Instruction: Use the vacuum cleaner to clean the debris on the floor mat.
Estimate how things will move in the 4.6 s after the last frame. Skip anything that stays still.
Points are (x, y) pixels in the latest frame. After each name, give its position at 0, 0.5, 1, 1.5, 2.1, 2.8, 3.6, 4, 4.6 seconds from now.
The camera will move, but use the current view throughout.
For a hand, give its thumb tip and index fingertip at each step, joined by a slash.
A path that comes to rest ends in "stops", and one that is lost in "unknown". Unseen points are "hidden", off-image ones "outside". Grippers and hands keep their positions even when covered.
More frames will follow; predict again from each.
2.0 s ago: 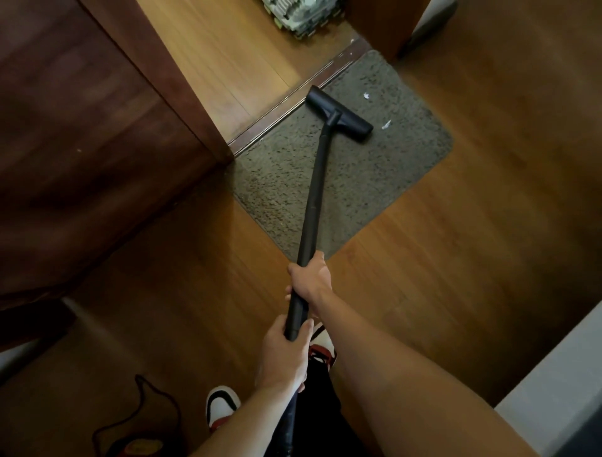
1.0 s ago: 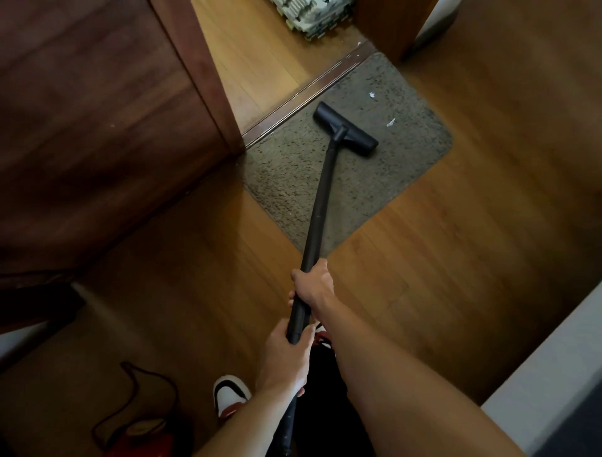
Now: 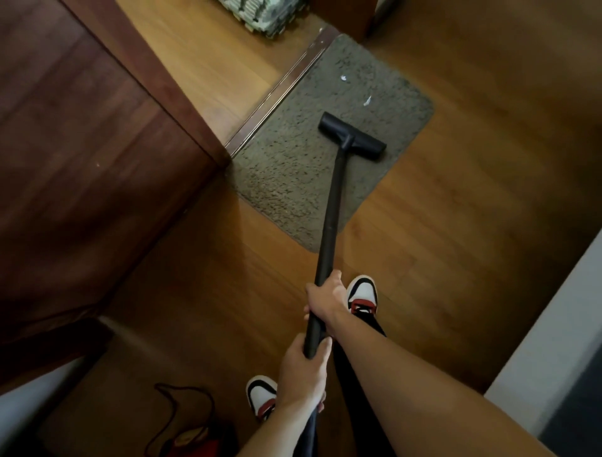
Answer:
black vacuum wand with floor nozzle: (326, 254) (370, 193) (377, 181) (341, 237) (325, 236) (344, 169) (347, 168) (323, 222) (293, 251)
left hand: (327, 336)/(325, 349) (378, 264)/(377, 276) (386, 245)/(384, 260) (349, 314)/(348, 328) (335, 314)/(334, 327) (355, 235)/(355, 245) (361, 231)/(360, 243) (335, 294)/(335, 305) (306, 330)/(305, 344)
right hand: (311, 284)/(322, 279) (354, 224)/(364, 219) (361, 209)/(371, 203) (326, 267)/(337, 259) (312, 268)/(324, 259) (333, 200)/(342, 193) (335, 197)/(345, 192) (311, 251)/(322, 244) (282, 278)/(293, 270)

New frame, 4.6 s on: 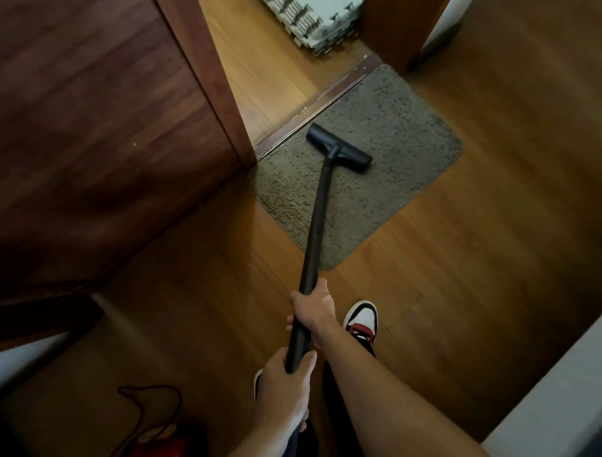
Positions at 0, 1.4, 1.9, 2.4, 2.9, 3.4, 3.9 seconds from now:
black vacuum wand with floor nozzle: (310, 267) (383, 242) (318, 316) (290, 355) (263, 397) outside outside
left hand: (312, 351)/(308, 365) (383, 312)/(378, 326) (309, 406)/(302, 418) outside outside outside outside
right hand: (293, 292)/(305, 285) (361, 264)/(374, 257) (298, 340)/(312, 331) (264, 381)/(286, 369) (274, 439)/(254, 383) outside outside

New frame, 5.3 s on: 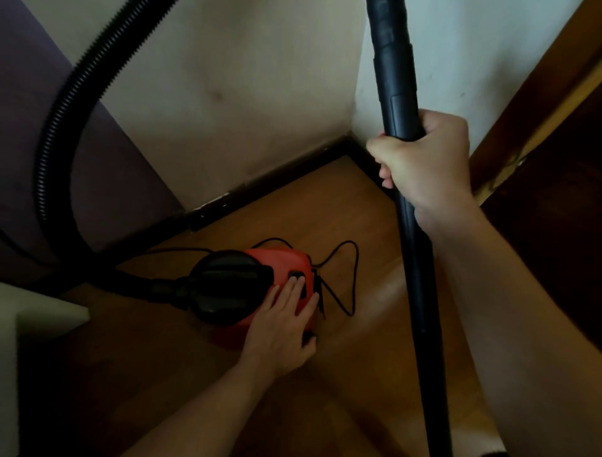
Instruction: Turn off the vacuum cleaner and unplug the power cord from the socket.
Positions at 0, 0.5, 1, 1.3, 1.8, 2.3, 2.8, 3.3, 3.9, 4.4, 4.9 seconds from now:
black vacuum wand with floor nozzle: (414, 226) (405, 209) (399, 213) (404, 218) (441, 181) (441, 75) outside outside outside outside outside
red vacuum cleaner body: (256, 297) (256, 297) (256, 297) (256, 297) (256, 297) (262, 297) (271, 294) (269, 265) (273, 220) (279, 203) (283, 184)
left hand: (316, 337)/(316, 290) (306, 338)/(310, 287) (304, 332)/(309, 277) (299, 332)/(313, 285) (293, 308)/(297, 259) (264, 288)/(258, 259) (266, 271)/(266, 254) (275, 226)/(264, 222) (282, 174)/(268, 170) (288, 163)/(273, 162) (287, 162)/(273, 148)
right hand: (373, 143)/(377, 137) (361, 144)/(370, 140) (358, 146)/(364, 141) (360, 147)/(365, 144) (375, 91)/(396, 108) outside outside outside outside outside outside

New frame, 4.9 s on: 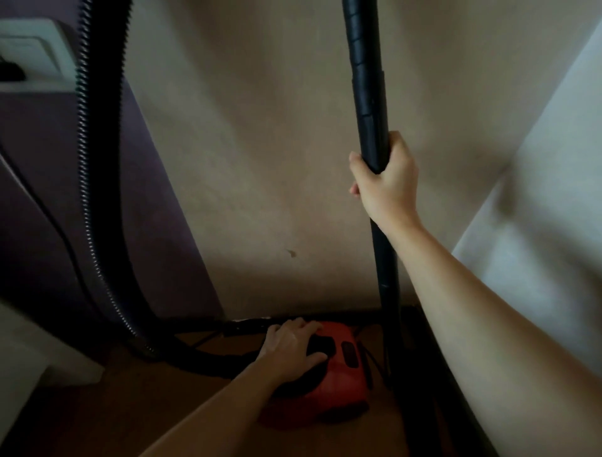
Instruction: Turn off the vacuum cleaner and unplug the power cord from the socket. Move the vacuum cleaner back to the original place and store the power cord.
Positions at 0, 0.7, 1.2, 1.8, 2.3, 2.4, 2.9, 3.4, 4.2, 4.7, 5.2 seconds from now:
black vacuum wand with floor nozzle: (380, 212) (317, 244) (317, 228) (318, 231) (316, 229) (316, 228) (316, 231) (326, 242) (355, 244) (360, 247) (356, 261)
red vacuum cleaner body: (312, 373) (91, 425) (91, 425) (91, 425) (91, 425) (91, 425) (91, 425) (91, 425) (91, 425) (243, 399) (248, 415)
black power cord plug: (9, 72) (9, 72) (9, 72) outside outside outside outside (37, 150) (287, 326) (311, 325) (307, 325)
left hand: (326, 353)/(319, 324) (169, 220)/(166, 184) outside outside/(10, 96) outside outside outside (37, 144)/(41, 165) (293, 347)/(280, 335) (314, 349)/(304, 314) (314, 355)/(295, 344)
right hand: (354, 153)/(367, 151) (263, 184)/(281, 192) (277, 178)/(295, 203) (287, 173)/(297, 188) (287, 173)/(298, 188) (287, 174)/(297, 188) (285, 174)/(295, 192) (286, 173)/(302, 176) (309, 168)/(337, 190) (320, 175)/(341, 196) (308, 188)/(335, 207)

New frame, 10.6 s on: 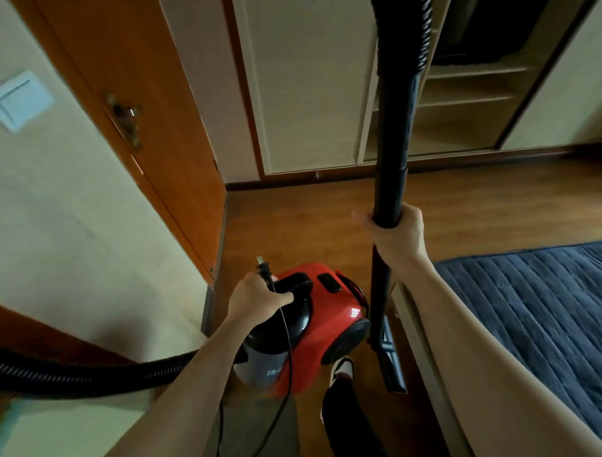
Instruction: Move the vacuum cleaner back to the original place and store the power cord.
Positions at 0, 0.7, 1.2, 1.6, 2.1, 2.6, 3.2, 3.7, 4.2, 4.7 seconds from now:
black vacuum wand with floor nozzle: (384, 253) (400, 125) (402, 96) (415, 72) (460, 75) (522, 60) (584, 54) outside outside outside
red vacuum cleaner body: (301, 325) (348, 155) (355, 127) (367, 98) (413, 92) (470, 80) (531, 73) (582, 61) outside outside
black power cord plug: (264, 270) (326, 126) (343, 100) (363, 77) (413, 73) (471, 63) (534, 59) (587, 48) outside outside
left hand: (290, 297)/(269, 302) (348, 148)/(347, 144) (349, 121)/(343, 110) (369, 92)/(363, 87) (417, 84)/(411, 85) (477, 70)/(470, 75) (538, 64)/(532, 68) (588, 56)/(583, 56) outside outside
right hand: (356, 215)/(369, 226) (386, 105)/(392, 114) (394, 79)/(398, 87) (413, 57)/(415, 63) (462, 61)/(463, 66) (524, 46)/(525, 53) (588, 42)/(587, 47) outside outside outside

